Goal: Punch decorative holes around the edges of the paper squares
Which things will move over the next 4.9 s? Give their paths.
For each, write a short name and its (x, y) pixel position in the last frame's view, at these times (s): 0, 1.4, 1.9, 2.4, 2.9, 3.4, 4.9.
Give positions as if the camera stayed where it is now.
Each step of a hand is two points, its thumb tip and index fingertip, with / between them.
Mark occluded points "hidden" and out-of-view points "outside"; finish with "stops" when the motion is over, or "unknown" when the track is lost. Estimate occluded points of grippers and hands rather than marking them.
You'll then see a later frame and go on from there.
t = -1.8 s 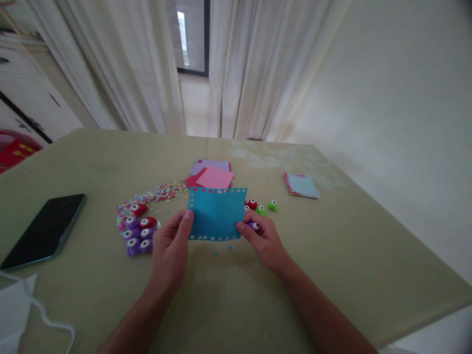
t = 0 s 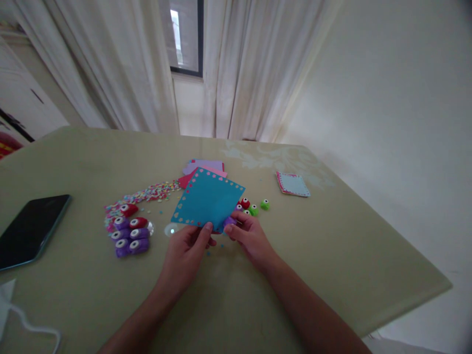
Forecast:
blue paper square: (208, 201) (216, 203) (217, 204) (217, 203) (215, 204) stops
purple craft punch: (229, 224) (225, 233) (226, 234) (225, 234) hidden hidden (224, 234)
left hand: (214, 223)/(215, 237) (218, 227)/(211, 248) (218, 228)/(210, 250) (215, 229)/(210, 246) (217, 227)/(211, 246) (217, 228)/(211, 244) (216, 226)/(213, 241)
right hand: (223, 227)/(225, 224) (222, 230)/(226, 238) (225, 224)/(229, 238) (224, 226)/(229, 239) (222, 229)/(228, 238) (221, 228)/(232, 239) (213, 239)/(220, 239)

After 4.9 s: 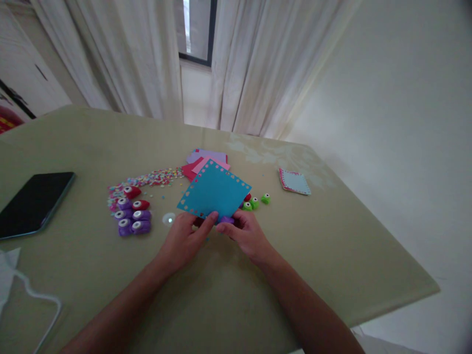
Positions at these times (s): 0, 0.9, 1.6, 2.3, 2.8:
blue paper square: (215, 192) (193, 183) (186, 184) (171, 179) (174, 179)
purple craft punch: (225, 221) (236, 218) (240, 205) (218, 224) (217, 224)
left hand: (218, 214)/(213, 228) (210, 206)/(207, 213) (206, 202)/(203, 208) (196, 195)/(195, 203) (197, 195)/(195, 204)
right hand: (215, 225)/(220, 226) (225, 214)/(219, 215) (237, 205)/(229, 199) (215, 230)/(212, 220) (212, 227)/(210, 219)

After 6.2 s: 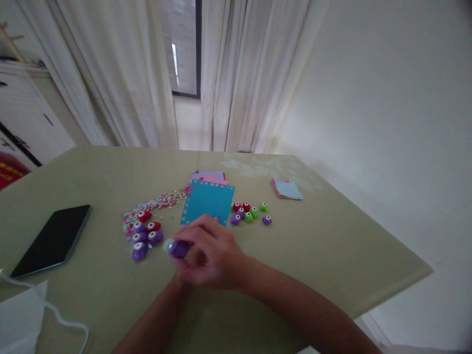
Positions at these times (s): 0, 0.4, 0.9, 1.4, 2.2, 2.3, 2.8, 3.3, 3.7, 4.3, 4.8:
blue paper square: (209, 204) (205, 203) (204, 207) (204, 208) (206, 207) (206, 206) (205, 207) (210, 210) (213, 210) (214, 213) (214, 218)
purple craft punch: (179, 249) (237, 215) (233, 220) (233, 220) (232, 224) (232, 223) (231, 223) (231, 223) (229, 224) (229, 232) hidden
left hand: (215, 224)/(215, 233) (213, 214)/(214, 227) (218, 221)/(216, 233) (220, 224)/(217, 236) (220, 222)/(218, 233) (221, 222)/(218, 232) (220, 222)/(218, 232) (224, 224)/(219, 231) (227, 225)/(224, 227) (228, 228)/(225, 234) (227, 232)/(228, 229)
right hand: (177, 262)/(171, 241) (234, 216)/(234, 211) (232, 217)/(231, 216) (231, 219)/(232, 215) (232, 219)/(231, 215) (232, 220)/(232, 215) (231, 221)/(230, 216) (229, 224)/(231, 218) (231, 219)/(231, 216) (228, 223)/(226, 222) (226, 224)/(227, 230)

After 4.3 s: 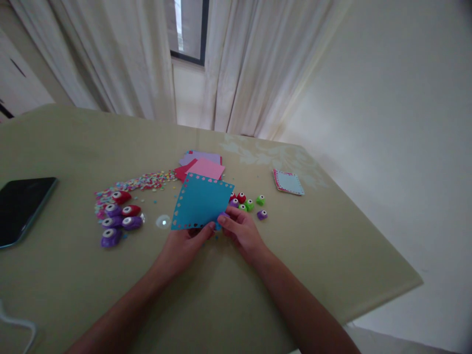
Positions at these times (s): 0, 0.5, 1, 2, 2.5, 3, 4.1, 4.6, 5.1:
blue paper square: (202, 203) (203, 208) (204, 201) (206, 201) (207, 202) (206, 202) (181, 192) (169, 188) (167, 186)
purple craft punch: (218, 225) hidden hidden (220, 221) hidden hidden (226, 214) (224, 219) (236, 218)
left hand: (217, 222)/(213, 227) (215, 226)/(217, 221) (219, 227)/(218, 225) (215, 222)/(213, 224) (216, 223)/(213, 228) (216, 222)/(212, 229) (194, 208)/(193, 213) (186, 206)/(184, 216) (188, 204)/(185, 219)
right hand: (217, 217)/(216, 214) (215, 219)/(216, 223) (219, 216)/(217, 218) (220, 214)/(217, 215) (220, 214)/(221, 222) (219, 216)/(221, 225) (217, 223)/(225, 209) (214, 224)/(216, 212) (242, 198)/(226, 213)

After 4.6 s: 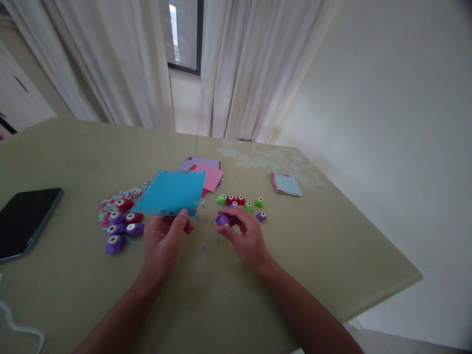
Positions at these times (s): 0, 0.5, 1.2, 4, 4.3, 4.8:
blue paper square: (171, 193) (169, 191) (187, 190) hidden (200, 194) (194, 196)
purple craft punch: (223, 220) (235, 218) (266, 206) (237, 215) stops
purple craft punch: (115, 244) (115, 244) (115, 244) (176, 283) (224, 226) (218, 222)
left hand: (187, 210)/(186, 219) (189, 208)/(186, 222) (201, 213)/(194, 219) unknown
right hand: (214, 226)/(216, 214) (240, 200)/(226, 216) (253, 203)/(258, 210) (163, 289)/(164, 277) (221, 217)/(221, 214) (208, 228)/(217, 212)

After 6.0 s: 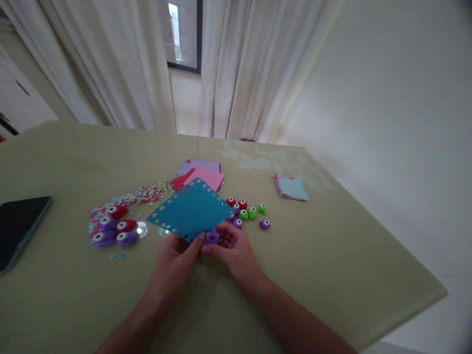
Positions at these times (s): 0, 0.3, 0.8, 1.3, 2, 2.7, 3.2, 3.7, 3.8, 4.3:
purple craft punch: (212, 237) (213, 238) (213, 239) (213, 240) (213, 239) (213, 239) (214, 239) (215, 231) (217, 229) (215, 227)
left hand: (209, 234)/(204, 241) (209, 233)/(204, 239) (210, 233)/(205, 239) (210, 233)/(205, 236) (209, 233)/(205, 237) (210, 232)/(206, 238) (211, 234)/(206, 237) (199, 222)/(195, 236) (198, 221)/(195, 234) (200, 223)/(201, 224)
right hand: (199, 252)/(213, 232) (200, 252)/(211, 236) (199, 251)/(209, 242) (199, 251)/(210, 242) (200, 250)/(210, 242) (199, 250)/(210, 242) (200, 249)/(210, 241) (207, 242)/(213, 224) (209, 238)/(214, 222) (210, 235)/(215, 222)

